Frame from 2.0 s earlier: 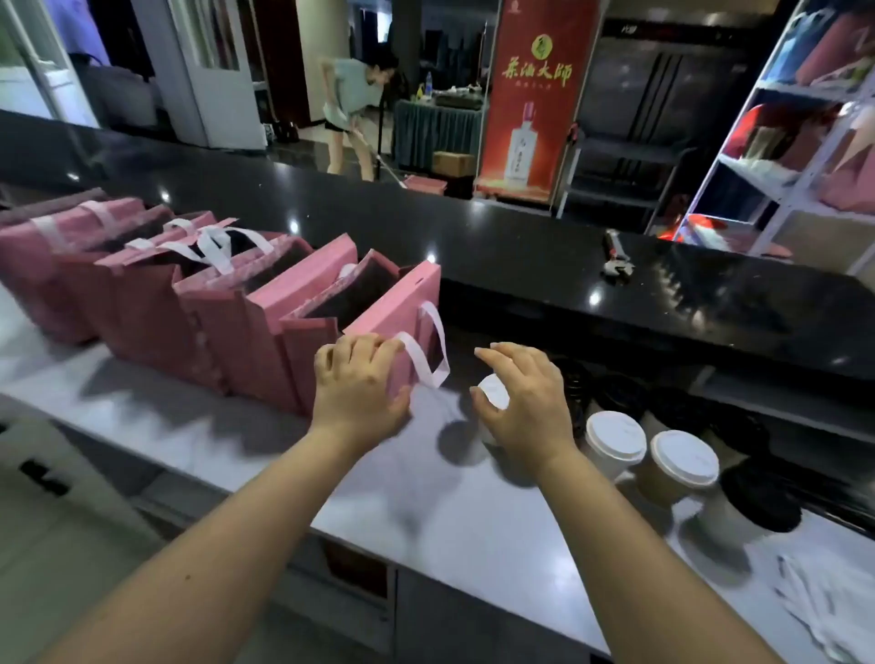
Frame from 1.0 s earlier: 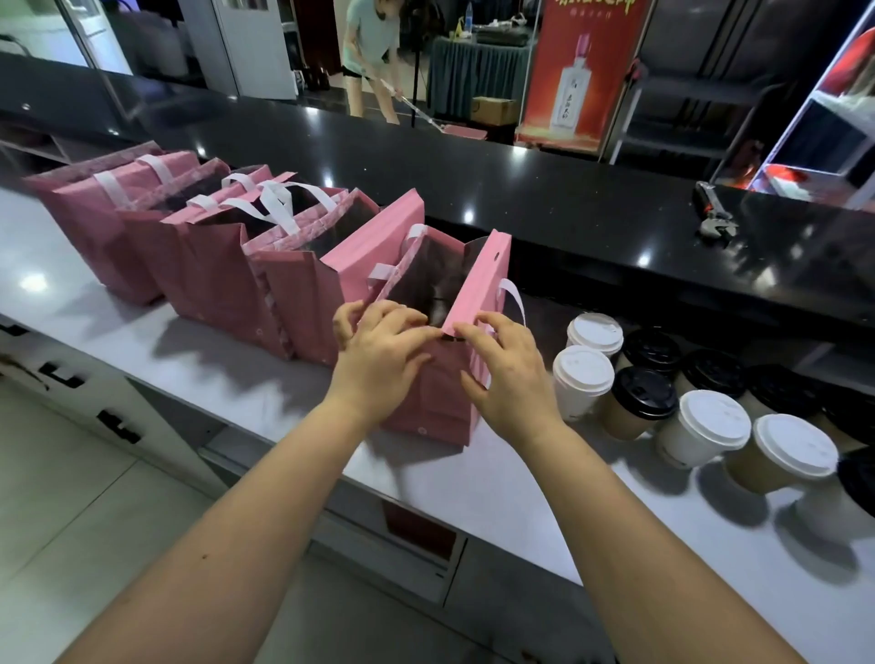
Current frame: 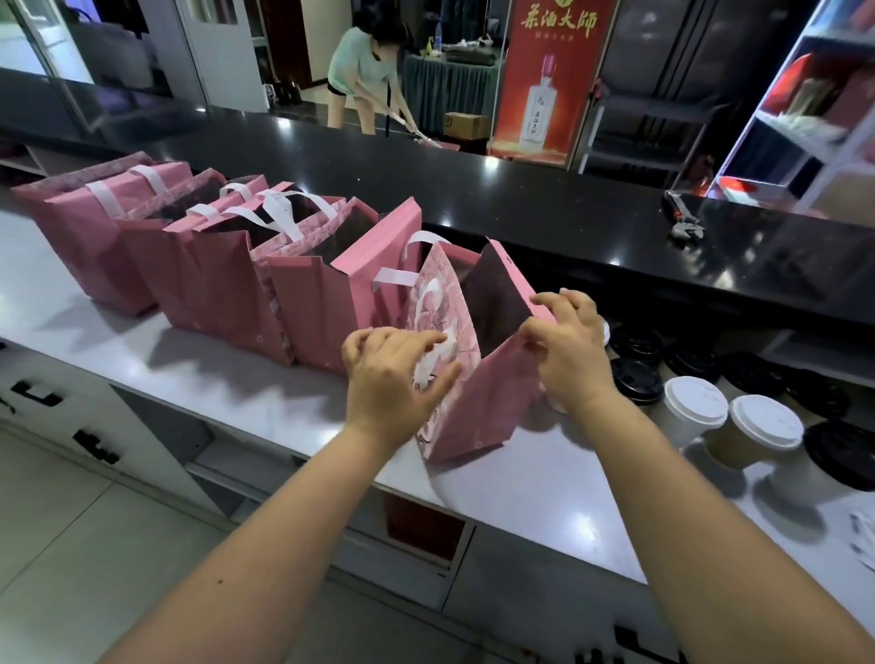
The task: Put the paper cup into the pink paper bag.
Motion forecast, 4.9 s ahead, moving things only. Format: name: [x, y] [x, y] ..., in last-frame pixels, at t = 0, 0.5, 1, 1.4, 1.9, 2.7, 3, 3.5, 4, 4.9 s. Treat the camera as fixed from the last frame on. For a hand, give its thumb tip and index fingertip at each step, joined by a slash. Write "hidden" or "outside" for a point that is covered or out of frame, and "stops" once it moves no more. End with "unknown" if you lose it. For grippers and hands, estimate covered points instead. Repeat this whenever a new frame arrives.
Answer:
pink paper bag with cat print: [472, 353] [477, 356] [473, 376] [479, 352] [479, 352] [479, 352] [479, 352] [479, 352] [474, 363] [431, 356]
white paper cup with white lid: [584, 368] [584, 368] [584, 368] [584, 368] [584, 368] [584, 368] [579, 362] [649, 293] [570, 240] [433, 360]
left hand: [458, 360]/[441, 340] [405, 311]/[409, 274] [391, 336]/[391, 331] [519, 316]/[519, 284] [683, 413]/[681, 394] [552, 408]/[553, 386] [556, 401]/[554, 380] [592, 312]/[596, 284] [458, 292]/[466, 266] [397, 375]/[421, 268]
right hand: [537, 350]/[525, 345] [527, 370]/[553, 342] [544, 389]/[548, 378] [620, 373]/[636, 353] [736, 434]/[747, 407] [570, 385]/[559, 336] [577, 393]/[557, 345] [638, 305]/[634, 245] [555, 281]/[555, 207] [433, 374]/[428, 320]

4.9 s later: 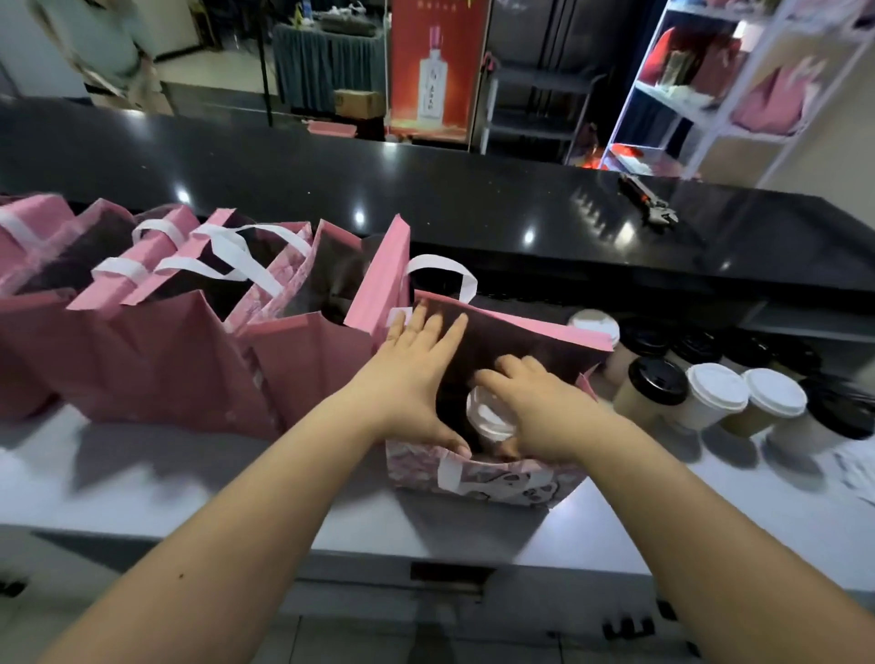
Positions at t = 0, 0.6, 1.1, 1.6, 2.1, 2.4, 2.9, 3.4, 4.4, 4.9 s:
pink paper bag with cat print: [489, 411] [489, 412] [495, 425] [506, 419] [477, 404] stops
white paper cup with white lid: [492, 415] [457, 395] [470, 400] [483, 405] stops
white paper cup with white lid: [593, 333] [593, 333] [593, 333] [593, 333] [593, 333] [593, 333] [593, 333] [592, 334] [725, 353] [759, 415]
left hand: [468, 449]/[462, 311] [464, 453]/[449, 314] [474, 474]/[450, 333] [487, 356]/[486, 326] [704, 395]/[699, 375] [730, 450]/[727, 431] [630, 409]/[628, 381] [585, 385]/[579, 356] [654, 421]/[652, 389] [664, 452]/[660, 424]
right hand: [496, 431]/[472, 367] [455, 418]/[456, 353] [443, 428]/[437, 380] [517, 373]/[500, 345] [753, 431]/[738, 405] [784, 470]/[779, 442] [667, 386]/[658, 368] [590, 349]/[579, 307] [725, 372]/[741, 316] [755, 439]/[783, 380]

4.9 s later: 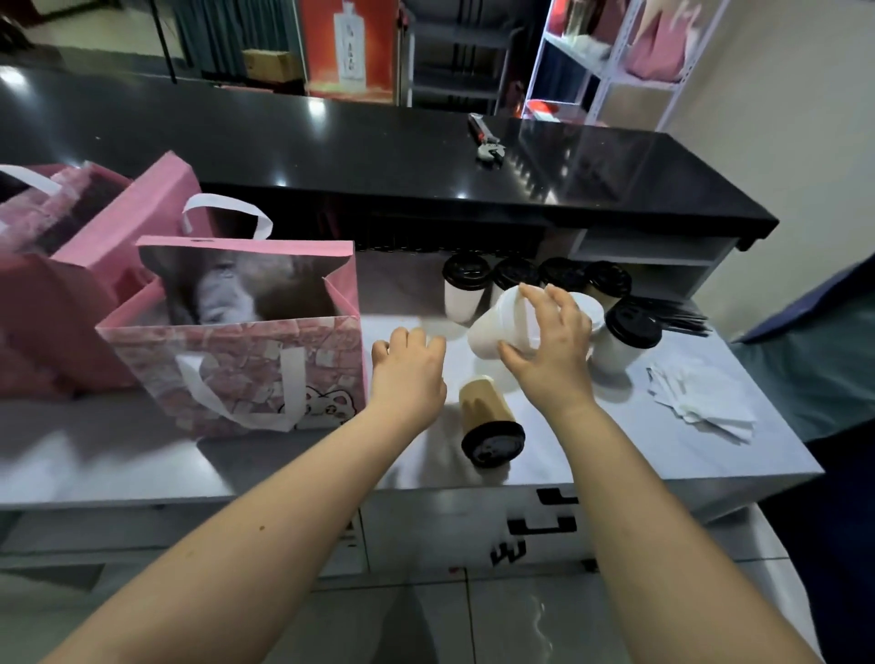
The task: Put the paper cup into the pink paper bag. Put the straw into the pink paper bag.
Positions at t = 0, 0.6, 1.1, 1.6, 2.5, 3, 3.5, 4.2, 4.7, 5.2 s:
pink paper bag with cat print: [246, 342] [246, 342] [273, 346] [277, 342] [291, 352] [301, 353] [305, 358] [253, 349] stops
white paper cup with white lid: [506, 324] [472, 277] [294, 228] [279, 286] [318, 335] [305, 352] [297, 350] stops
brown paper cup with black lid: [489, 423] [489, 423] [489, 423] [489, 423] [489, 423] [489, 423] [489, 423] [489, 423] [448, 417] [470, 350]
left hand: [431, 369]/[433, 345] [377, 296]/[373, 257] [248, 309]/[247, 272] [249, 327]/[252, 223] [246, 379]/[252, 240] [241, 384]/[242, 248] [237, 366]/[237, 252] [387, 357]/[390, 318] [481, 464]/[475, 412] [492, 356]/[475, 319]
right hand: [502, 346]/[522, 289] [466, 311]/[466, 243] [278, 252]/[271, 169] [252, 302]/[248, 240] [321, 327]/[298, 293] [301, 361]/[285, 309] [262, 367]/[274, 317] [442, 359]/[440, 335] [519, 445]/[513, 421] [528, 355]/[524, 337]

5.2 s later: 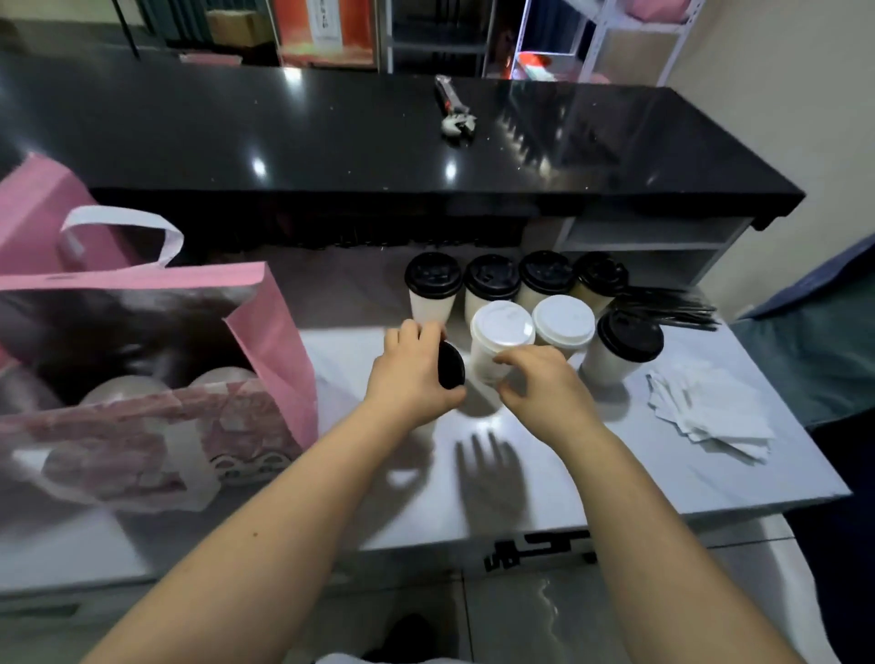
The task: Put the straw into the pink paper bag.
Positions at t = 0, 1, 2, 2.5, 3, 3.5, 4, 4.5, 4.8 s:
pink paper bag with cat print: [144, 394] [144, 394] [144, 394] [144, 394] [144, 394] [144, 394] [144, 394] [216, 398] [234, 379]
brown paper cup with black lid: [440, 370] [437, 331] stops
black wrapped straws: hidden hidden [659, 294] [661, 286] [630, 208] [370, 241] [8, 208] [43, 249] [174, 322]
left hand: [458, 387]/[438, 343] [625, 280]/[604, 255] [673, 280]/[662, 263] [673, 268]/[664, 250] [616, 232]/[602, 205] [298, 324]/[277, 276] [51, 365]/[34, 315] [62, 359]/[59, 280] [70, 367]/[27, 246]
right hand: [501, 385]/[497, 361] [627, 290]/[616, 279] [670, 307]/[665, 308] [693, 293]/[685, 289] [655, 232]/[658, 235] [406, 282]/[418, 294] [85, 274]/[86, 291] [72, 296]/[60, 302] [194, 317]/[194, 319]

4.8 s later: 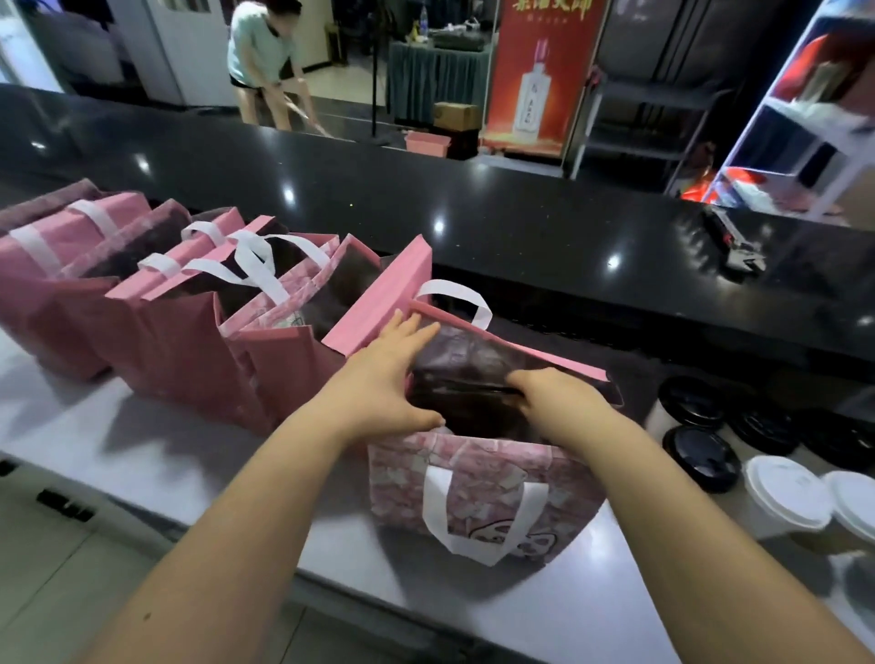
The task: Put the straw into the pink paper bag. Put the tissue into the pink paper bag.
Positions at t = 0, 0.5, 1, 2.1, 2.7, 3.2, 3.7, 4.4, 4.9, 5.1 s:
pink paper bag with cat print: [489, 445] [515, 440] [537, 466] stops
white tissue: outside outside outside outside outside outside outside outside outside [672, 532]
left hand: [442, 418]/[437, 315] [478, 397]/[474, 316] [573, 434]/[577, 385] outside outside outside outside outside outside/[603, 652] [542, 616]/[520, 510]
right hand: [512, 394]/[505, 394] [549, 387]/[533, 374] [632, 455]/[628, 431] outside outside outside outside outside [808, 632]/[801, 620] [710, 494]/[698, 479]

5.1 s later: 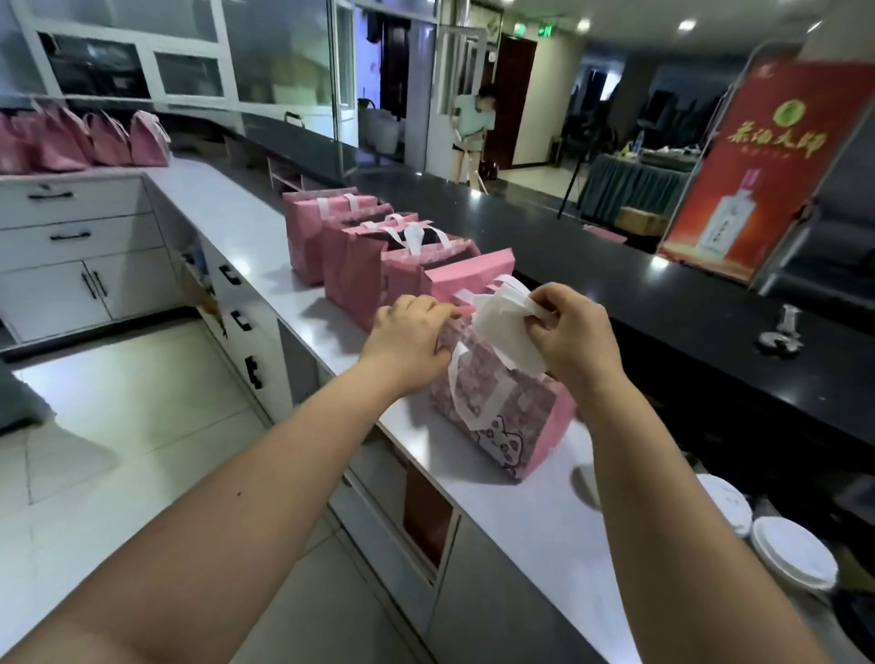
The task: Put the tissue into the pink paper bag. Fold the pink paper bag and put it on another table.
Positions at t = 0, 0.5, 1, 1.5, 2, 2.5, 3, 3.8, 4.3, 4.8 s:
pink paper bag with cat print: [499, 390] [503, 386] [506, 385] [512, 382] [518, 397] [520, 404] [519, 413] [513, 409] [511, 417] [511, 408]
white tissue: [509, 324] [519, 308] [530, 321] hidden hidden hidden hidden hidden hidden hidden
left hand: [445, 342]/[456, 305] [481, 308]/[495, 290] [488, 335]/[514, 297] [477, 303]/[489, 286] [468, 335]/[479, 317] [480, 335]/[478, 329] [487, 337]/[482, 320] [513, 342]/[520, 333] [505, 345]/[512, 345] [474, 326]/[487, 327]
right hand: [532, 316]/[528, 306] [536, 300]/[529, 290] [539, 324]/[536, 315] [563, 329]/[566, 316] [531, 391]/[550, 381] [568, 384]/[570, 361] [581, 392]/[588, 375] [539, 367]/[548, 353] [558, 378]/[551, 375] [575, 380]/[565, 377]

